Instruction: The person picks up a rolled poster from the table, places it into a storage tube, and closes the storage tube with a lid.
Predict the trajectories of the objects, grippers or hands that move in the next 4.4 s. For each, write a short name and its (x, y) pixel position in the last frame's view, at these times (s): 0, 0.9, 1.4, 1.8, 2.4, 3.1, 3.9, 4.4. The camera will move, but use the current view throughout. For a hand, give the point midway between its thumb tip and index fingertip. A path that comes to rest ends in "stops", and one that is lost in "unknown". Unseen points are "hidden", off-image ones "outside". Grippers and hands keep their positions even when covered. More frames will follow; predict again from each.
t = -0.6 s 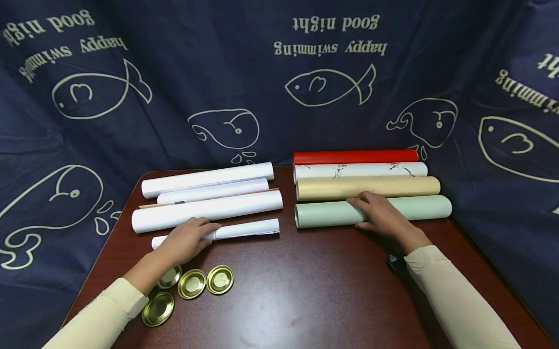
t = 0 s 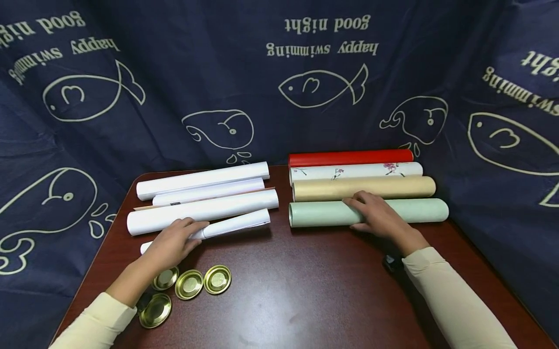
thin white rolled poster: (207, 232) (201, 236) (201, 237) (201, 238) (200, 241) (201, 237) (209, 235) (214, 235)
mint green storage tube: (369, 211) (373, 220) (375, 224) (375, 224) (377, 218) (374, 217) (365, 224) (365, 227)
right hand: (352, 214) (355, 223) (357, 225) (357, 226) (358, 219) (359, 218) (352, 227) (350, 229)

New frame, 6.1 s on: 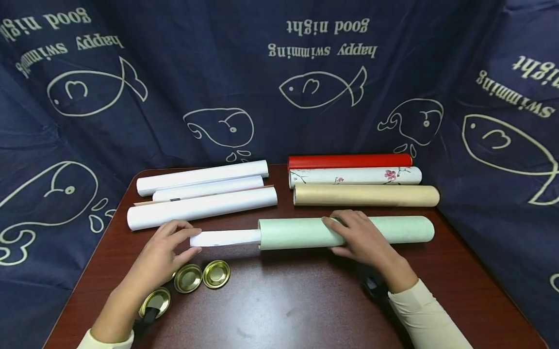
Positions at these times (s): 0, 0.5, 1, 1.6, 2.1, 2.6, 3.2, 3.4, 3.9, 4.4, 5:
mint green storage tube: (347, 232) (341, 231) (338, 232) (338, 233) (338, 236) (336, 238) (338, 240) (340, 233) (367, 218) (370, 209) (368, 205)
gold metal lid: (216, 274) (216, 274) (216, 274) (217, 273) (222, 267) (242, 244) (250, 246) (254, 239) (288, 220) (295, 213) (294, 208)
left hand: (204, 242) (234, 242) (251, 245) (231, 275) (237, 269) (249, 243) (260, 248) (262, 240) (220, 222) (201, 217) (186, 213)
right hand: (332, 235) (326, 235) (325, 235) (325, 237) (326, 239) (323, 242) (325, 245) (326, 239) (349, 220) (356, 212) (353, 201)

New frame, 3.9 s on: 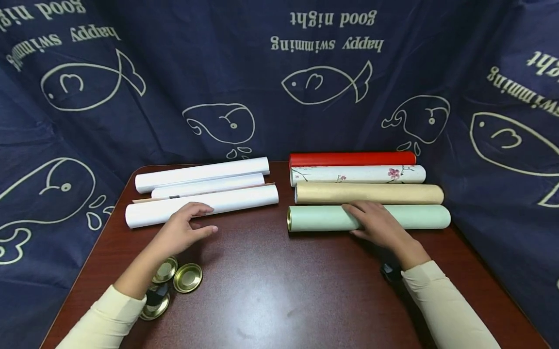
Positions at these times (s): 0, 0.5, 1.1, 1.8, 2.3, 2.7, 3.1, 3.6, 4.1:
mint green storage tube: (369, 217) (372, 207) (368, 204) (375, 203) stops
tan storage tube: (369, 193) (369, 193) (369, 193) (364, 184) (361, 185) (360, 185) stops
gold metal lid: (289, 219) (297, 212) stops
left hand: (220, 220) (201, 215) (185, 211) (196, 202) (195, 210) (196, 209) (198, 211) stops
right hand: (352, 219) (358, 211) (355, 200) (357, 183) (353, 184) (348, 186) (347, 185) (346, 185) (346, 180)

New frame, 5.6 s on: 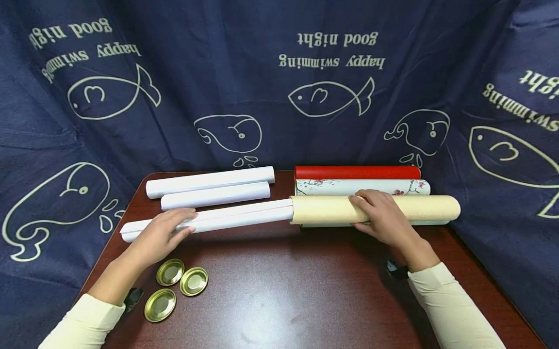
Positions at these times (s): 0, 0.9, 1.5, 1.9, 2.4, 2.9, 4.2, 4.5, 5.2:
large white rolled poster: (210, 220) (226, 228) (260, 232) (266, 231) (268, 231) (268, 231) (266, 237) hidden hidden
tan storage tube: (376, 209) (367, 222) (360, 223) (356, 224) (361, 225) (363, 226) (357, 229) stops
left hand: (200, 225) (230, 232) (264, 234) (276, 233) (261, 236) (221, 235) (271, 239) (276, 237) (236, 255)
right hand: (357, 212) (349, 227) (342, 229) (339, 230) (341, 231) (343, 231) (339, 233) stops

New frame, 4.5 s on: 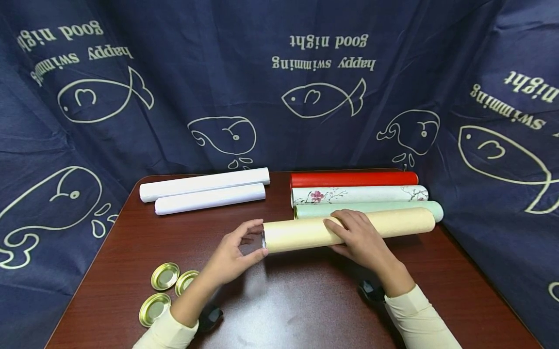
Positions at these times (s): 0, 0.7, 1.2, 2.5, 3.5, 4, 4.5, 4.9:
tan storage tube: (350, 229) (351, 231) (351, 232) (344, 241) (340, 244) (362, 239) (372, 228) (369, 214)
gold metal lid: (186, 282) (186, 282) (192, 283) (248, 247) (256, 254) (281, 244) (294, 231) (295, 222)
left hand: (271, 237) (231, 256) (208, 284) (258, 248) (266, 255) (245, 244) (210, 212) (201, 205)
right hand: (333, 234) (336, 236) (337, 236) (330, 247) (326, 251) (345, 244) (353, 227) (351, 216)

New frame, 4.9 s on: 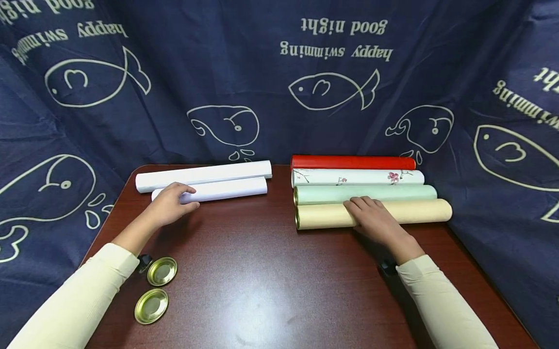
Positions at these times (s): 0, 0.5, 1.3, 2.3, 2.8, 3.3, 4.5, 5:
short white rolled poster: (210, 191) (210, 191) (210, 192) (204, 203) (198, 210) (193, 216) (206, 218) (206, 216)
white floral storage tube: (358, 177) (358, 177) (358, 177) (350, 169) (334, 170) (312, 171) (310, 166) (322, 159)
left hand: (201, 199) (196, 195) (201, 195) (201, 205) (195, 214) (190, 220) (202, 222) (201, 219)
right hand: (355, 215) (353, 208) (349, 188) (336, 167) (314, 168) (293, 169) (293, 165) (299, 162)

